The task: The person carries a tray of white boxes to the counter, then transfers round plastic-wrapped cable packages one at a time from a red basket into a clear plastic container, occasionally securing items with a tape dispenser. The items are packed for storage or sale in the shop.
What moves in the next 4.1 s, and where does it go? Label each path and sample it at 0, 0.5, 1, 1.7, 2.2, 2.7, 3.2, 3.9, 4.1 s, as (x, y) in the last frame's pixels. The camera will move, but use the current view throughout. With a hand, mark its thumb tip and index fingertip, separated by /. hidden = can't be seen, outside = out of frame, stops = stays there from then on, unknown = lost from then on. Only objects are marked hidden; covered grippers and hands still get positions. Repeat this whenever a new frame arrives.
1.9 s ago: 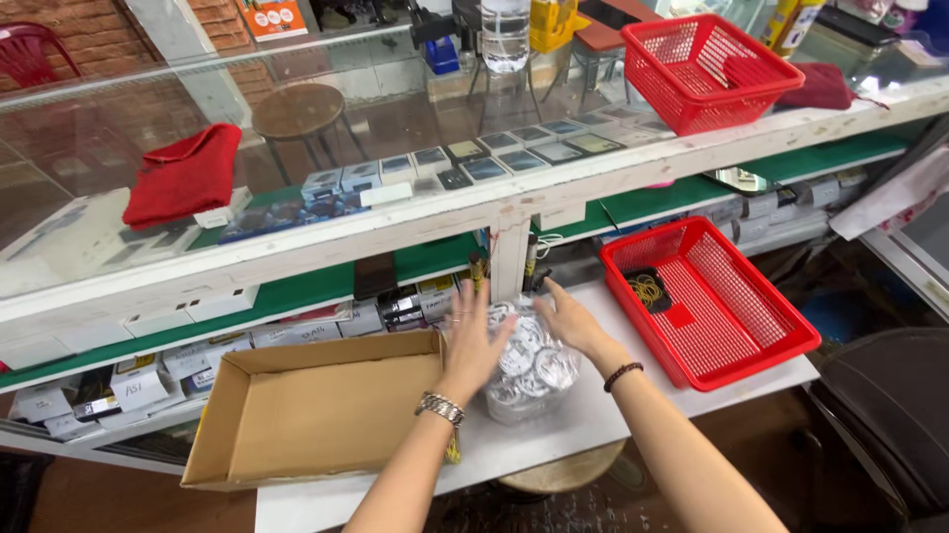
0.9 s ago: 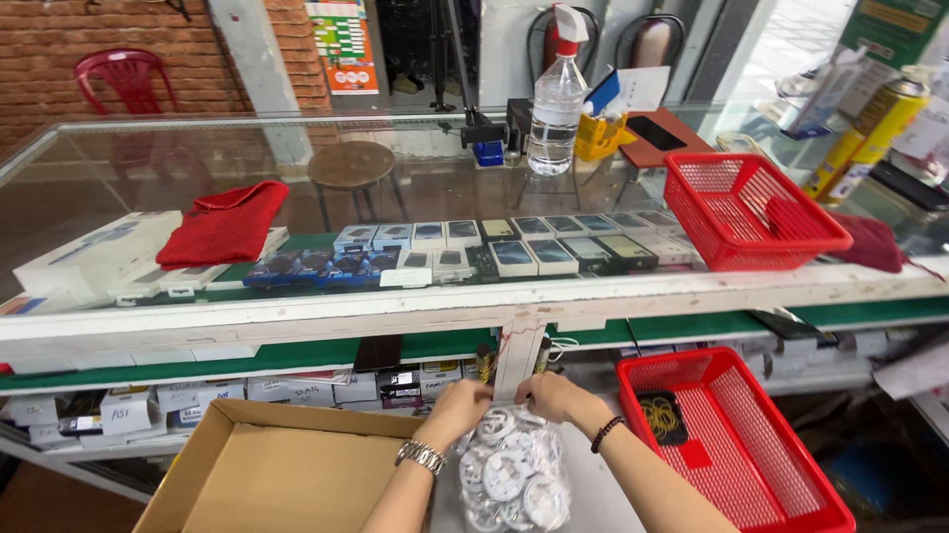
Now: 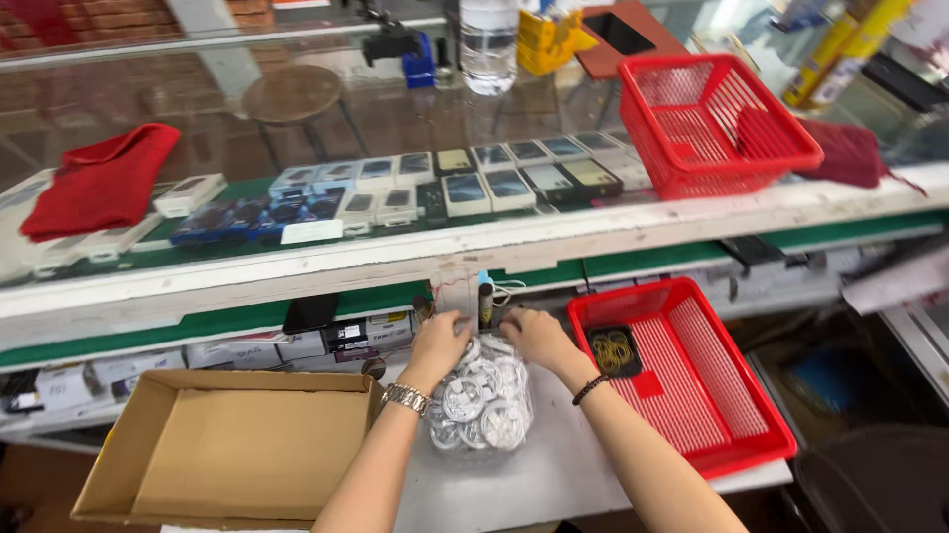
clear plastic container: (480, 403) (478, 407) (478, 407) (478, 407) (478, 407) (489, 421) (476, 420) (455, 422) (446, 432)
large shallow red basket: (679, 382) (672, 388) (677, 403) (626, 417) (615, 414) stops
small black tray of rubber bands: (612, 351) (612, 351) (606, 364) (599, 277) (523, 209) (516, 215) stops
left hand: (471, 325)/(463, 314) (623, 368)/(615, 359) (605, 413)/(599, 406) (571, 379)/(562, 366) (518, 330)/(514, 321) (475, 353)/(463, 326) (423, 385)/(411, 361) (414, 415)/(407, 394) (410, 425)/(399, 396)
right hand: (504, 326)/(505, 324) (664, 357)/(664, 363) (634, 350)/(638, 346) (632, 254)/(638, 252) (550, 192)/(563, 179) (529, 364)/(531, 349) (515, 367)/(499, 337) (444, 460)/(432, 396) (434, 483)/(426, 394)

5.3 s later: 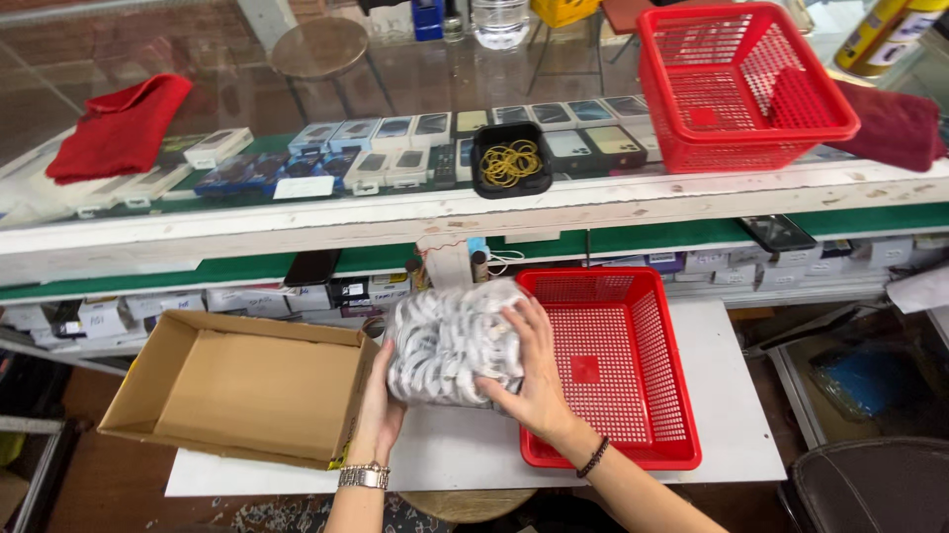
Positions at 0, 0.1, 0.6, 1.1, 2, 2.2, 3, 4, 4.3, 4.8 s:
clear plastic container: (452, 352) (487, 343) (570, 317) (554, 309) (504, 327) (445, 330) (442, 368) stops
round wrapped white cable package: hidden hidden hidden hidden hidden hidden (583, 351) (532, 363) (517, 344) (534, 339)
left hand: (394, 342)/(407, 339) (427, 327)/(423, 324) (569, 306)/(530, 281) (578, 324)/(547, 286) (478, 342)/(447, 308) (389, 351)/(385, 333) (386, 375)/(378, 359) (522, 349)/(542, 349) (500, 326)/(522, 328) (534, 331)/(539, 323)
right hand: (480, 383)/(507, 312) (519, 371)/(560, 305) (615, 383)/(627, 345) (637, 329)/(629, 315) (573, 368)/(569, 334) (552, 382)/(539, 335) (574, 355)/(576, 338) (550, 343)/(554, 341) (590, 325)/(577, 316) (594, 320)/(583, 298)

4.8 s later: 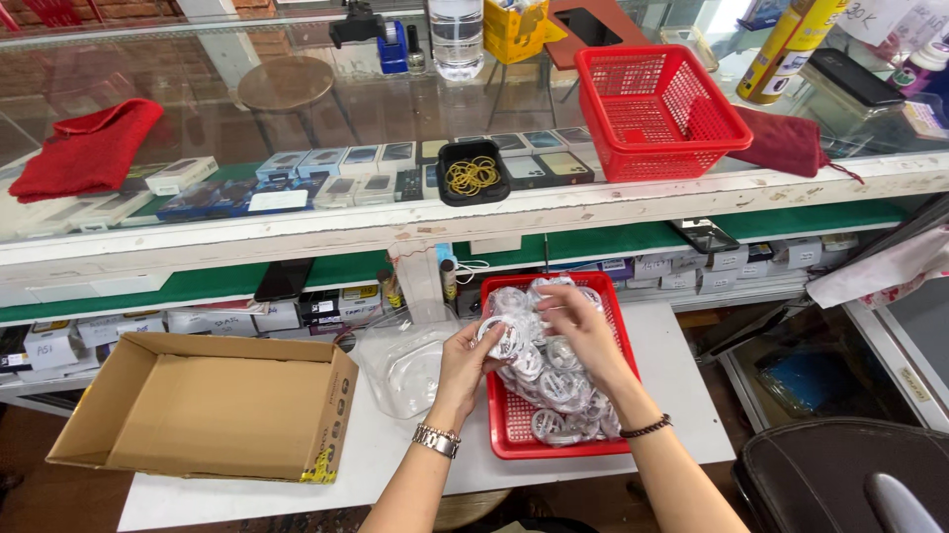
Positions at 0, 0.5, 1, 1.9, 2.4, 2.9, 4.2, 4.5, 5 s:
round wrapped white cable package: (498, 338) (512, 344) (536, 343) (531, 354) (509, 352) (507, 327) (917, 173) (908, 188) outside
left hand: (498, 329)/(503, 323) (502, 316)/(505, 319) (530, 323)/(536, 318) (531, 344)/(532, 329) (498, 337)/(504, 341) (502, 320)/(506, 323) (925, 164)/(923, 168) (914, 175)/(910, 180) outside
right hand: (552, 315)/(541, 296) (540, 341)/(540, 335) (556, 328)/(552, 323) (551, 336)/(539, 302) (523, 338)/(517, 332) (540, 352)/(516, 316) outside outside outside

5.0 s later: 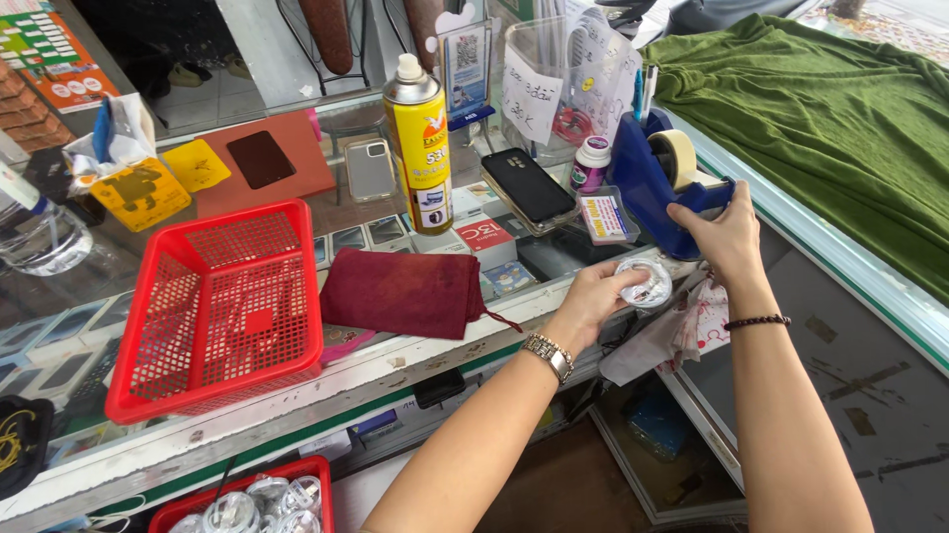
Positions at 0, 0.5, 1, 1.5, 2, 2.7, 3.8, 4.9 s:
large blue tape dispenser: (663, 181) (679, 196) (708, 270) (601, 461) outside outside outside outside
round wrapped white cable package: (644, 281) (663, 294) (665, 318) (580, 480) outside outside outside outside
left hand: (642, 273)/(646, 273) (661, 285)/(666, 283) (663, 308)/(676, 304) (578, 465)/(592, 458) outside outside outside outside
right hand: (669, 211)/(715, 202) (680, 237)/(720, 217) (697, 321)/(753, 316) (600, 509)/(668, 495) outside outside outside outside

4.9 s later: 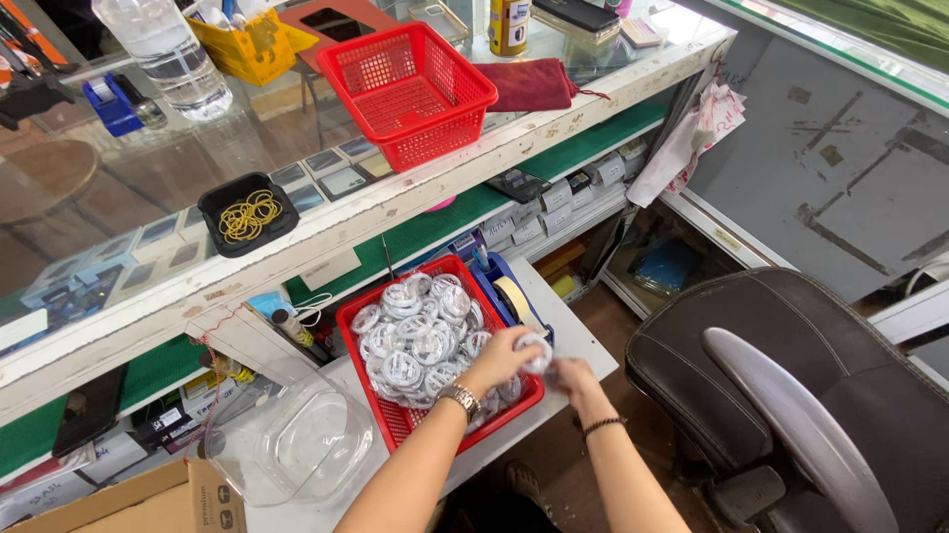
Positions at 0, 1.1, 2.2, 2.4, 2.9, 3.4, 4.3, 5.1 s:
round wrapped white cable package: (532, 352) (454, 318) (417, 319) (416, 316) (412, 315) (405, 307) (379, 320) (306, 394)
left hand: (541, 351)/(534, 337) (456, 322)/(461, 312) (416, 311)/(421, 312) (409, 311)/(420, 309) (412, 316)/(419, 310) (395, 315)/(407, 310) (371, 325)/(390, 323) (314, 383)/(301, 384)
right hand: (543, 354)/(537, 358) (462, 317)/(471, 312) (428, 315)/(427, 297) (431, 303)/(425, 291) (431, 308)/(426, 287) (428, 307)/(431, 276) (393, 332)/(390, 314) (378, 308)/(372, 300)

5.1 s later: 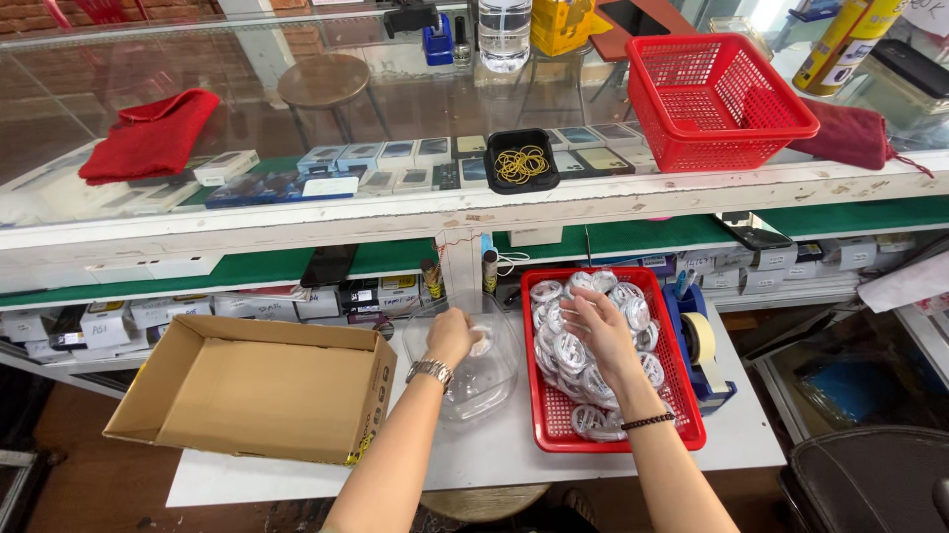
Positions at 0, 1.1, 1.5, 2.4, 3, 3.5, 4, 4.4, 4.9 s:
round wrapped white cable package: hidden (587, 352) (623, 323) (514, 316) (453, 343) (448, 351) stops
round wrapped white cable package: hidden hidden hidden hidden hidden hidden hidden (600, 325) (546, 308)
left hand: (483, 334)/(470, 330) (547, 314)/(539, 301) (558, 333)/(545, 313) (448, 341)/(443, 336) (442, 337)/(426, 320) (456, 380)/(463, 371) (530, 307)/(523, 318) (601, 357)/(580, 352) (519, 307)/(525, 309)
right hand: (578, 299)/(570, 289) (576, 362)/(576, 341) (619, 327)/(617, 316) (520, 319)/(513, 307) (458, 344)/(459, 336) (459, 356)/(466, 342) (578, 317)/(613, 306) (610, 321)/(611, 324) (560, 306)/(557, 300)

